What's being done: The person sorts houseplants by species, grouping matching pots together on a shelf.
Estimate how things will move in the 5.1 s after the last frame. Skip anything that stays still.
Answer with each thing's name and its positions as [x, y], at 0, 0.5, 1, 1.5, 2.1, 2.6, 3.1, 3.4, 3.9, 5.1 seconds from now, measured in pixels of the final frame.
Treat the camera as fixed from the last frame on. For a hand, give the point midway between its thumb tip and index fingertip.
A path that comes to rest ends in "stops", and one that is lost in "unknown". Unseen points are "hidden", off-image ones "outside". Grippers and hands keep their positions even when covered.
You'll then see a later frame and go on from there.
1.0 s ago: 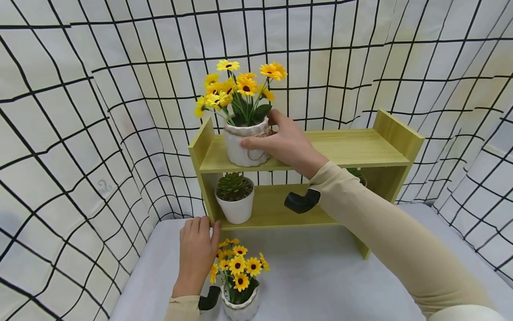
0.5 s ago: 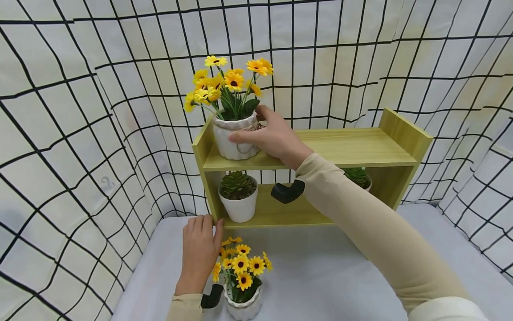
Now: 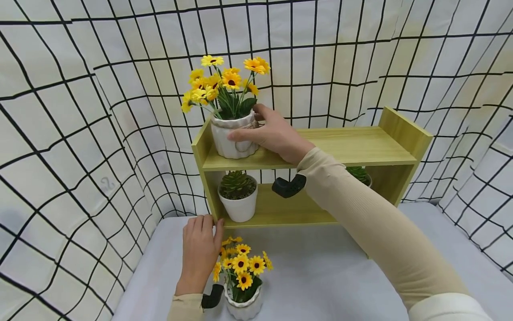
white ribbed pot of yellow flowers: [243, 288] [243, 288] [243, 288] [243, 288] [243, 288] [243, 288] [243, 288] [243, 288] [243, 288] [258, 278]
right hand: [231, 121] [246, 120] [258, 137] [268, 194] [272, 248] [270, 266] [257, 281] [247, 287] [241, 283] [255, 276]

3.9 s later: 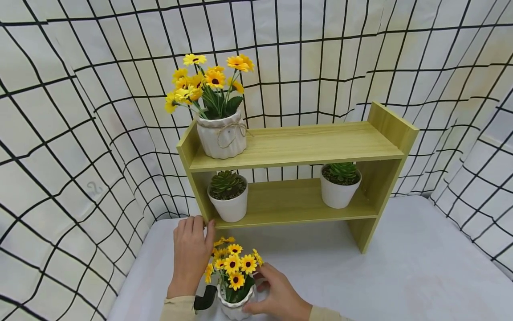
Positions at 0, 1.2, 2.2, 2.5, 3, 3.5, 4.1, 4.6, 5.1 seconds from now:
white ribbed pot of yellow flowers: [236, 288] [250, 278] [278, 263] [283, 255] [296, 236] [311, 207] [333, 163] [343, 129] [340, 118]
right hand: [233, 284] [248, 276] [278, 261] [285, 253] [301, 235] [316, 205] [334, 166] [343, 135] [336, 123]

